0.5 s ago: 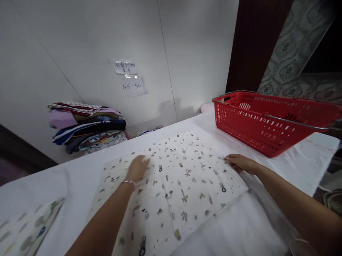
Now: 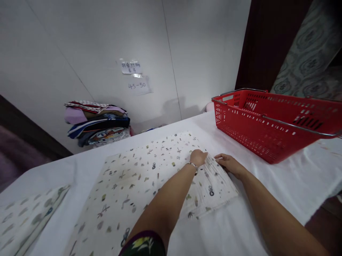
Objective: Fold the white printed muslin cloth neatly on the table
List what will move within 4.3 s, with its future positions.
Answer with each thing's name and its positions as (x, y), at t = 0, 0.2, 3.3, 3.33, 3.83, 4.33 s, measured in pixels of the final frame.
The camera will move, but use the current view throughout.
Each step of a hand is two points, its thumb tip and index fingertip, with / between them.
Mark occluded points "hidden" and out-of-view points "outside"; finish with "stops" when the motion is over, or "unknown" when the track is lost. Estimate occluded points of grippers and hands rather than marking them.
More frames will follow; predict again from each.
right hand: (215, 161)/(215, 160) (214, 159)/(213, 158) (212, 158)/(212, 159) stops

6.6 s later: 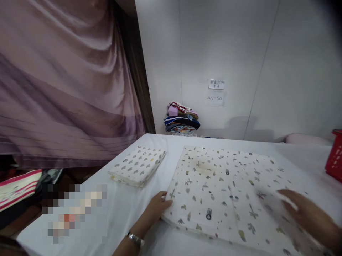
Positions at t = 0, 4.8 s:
white printed muslin cloth: (232, 188) (230, 168)
left hand: (172, 200)/(170, 195) (198, 147)/(196, 142)

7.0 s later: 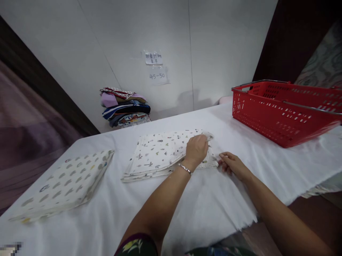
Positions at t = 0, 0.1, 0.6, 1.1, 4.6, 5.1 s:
white printed muslin cloth: (171, 152) (171, 152) (171, 152) (170, 154) (177, 155) (178, 150)
left hand: (207, 145)/(208, 144) (209, 152)/(210, 152) (210, 163)/(211, 163) (210, 162)/(210, 162) (125, 178)/(125, 177) (123, 157)/(124, 154)
right hand: (220, 155)/(219, 158) (220, 154)/(220, 158) (218, 159)/(218, 159) (213, 158)/(214, 155) unknown

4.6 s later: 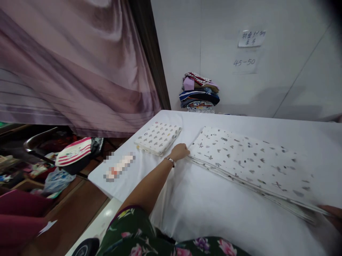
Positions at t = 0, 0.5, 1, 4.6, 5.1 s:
white printed muslin cloth: (245, 162) (250, 159) (248, 138) (240, 156) (243, 153)
left hand: (188, 153)/(187, 152) (192, 136)/(192, 134) (213, 89)/(214, 88) (189, 149)/(191, 146) (217, 162)/(219, 163)

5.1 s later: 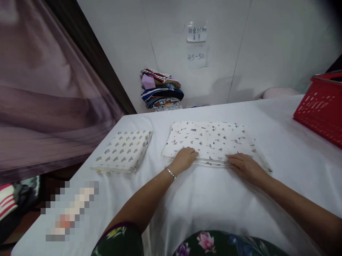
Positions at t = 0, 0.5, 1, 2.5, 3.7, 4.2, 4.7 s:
white printed muslin cloth: (214, 142) (213, 142) (209, 142) (207, 142) (218, 148) stops
left hand: (195, 158)/(197, 157) (192, 159)/(197, 161) (190, 161)/(197, 158) (197, 159)/(203, 159) (198, 166)/(202, 164) (182, 166)/(184, 161) (173, 163)/(171, 157)
right hand: (231, 164)/(227, 162) (231, 162)/(223, 159) (253, 170)/(244, 164) (258, 162)/(266, 168) unknown

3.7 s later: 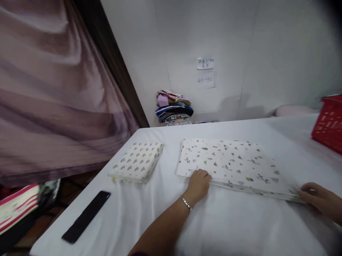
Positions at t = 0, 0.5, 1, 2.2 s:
left hand: (206, 182)/(210, 180) (191, 180)/(192, 175) (182, 176)/(180, 170) (182, 177)/(180, 169)

